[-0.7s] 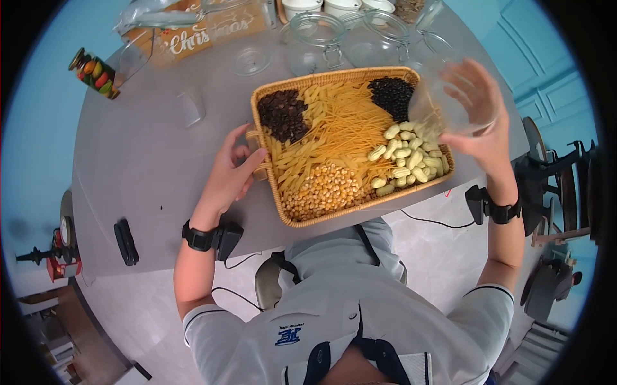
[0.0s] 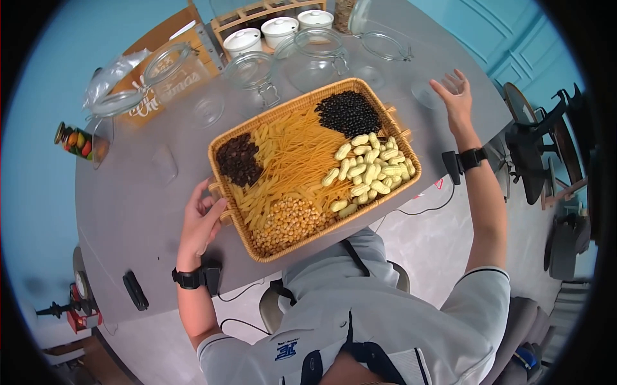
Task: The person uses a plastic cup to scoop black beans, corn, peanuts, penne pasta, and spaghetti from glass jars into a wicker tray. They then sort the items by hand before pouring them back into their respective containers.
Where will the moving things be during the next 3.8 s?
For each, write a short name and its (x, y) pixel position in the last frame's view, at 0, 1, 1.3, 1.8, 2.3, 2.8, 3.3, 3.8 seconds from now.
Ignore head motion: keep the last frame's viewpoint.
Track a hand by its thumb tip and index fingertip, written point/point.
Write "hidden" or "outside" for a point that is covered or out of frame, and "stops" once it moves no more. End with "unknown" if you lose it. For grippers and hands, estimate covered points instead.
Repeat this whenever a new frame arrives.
clear plastic cup: (431, 87) (410, 79) stops
few dry spaghetti strands: hidden hidden hidden (418, 156) (361, 141) hidden hidden hidden
right hand: (432, 82)/(454, 71) (413, 163)/(413, 147) (411, 162)/(409, 155) (438, 160)/(438, 157) (385, 142)/(383, 138) (342, 153)/(336, 142) (364, 159)/(358, 152) (387, 149)/(383, 144)

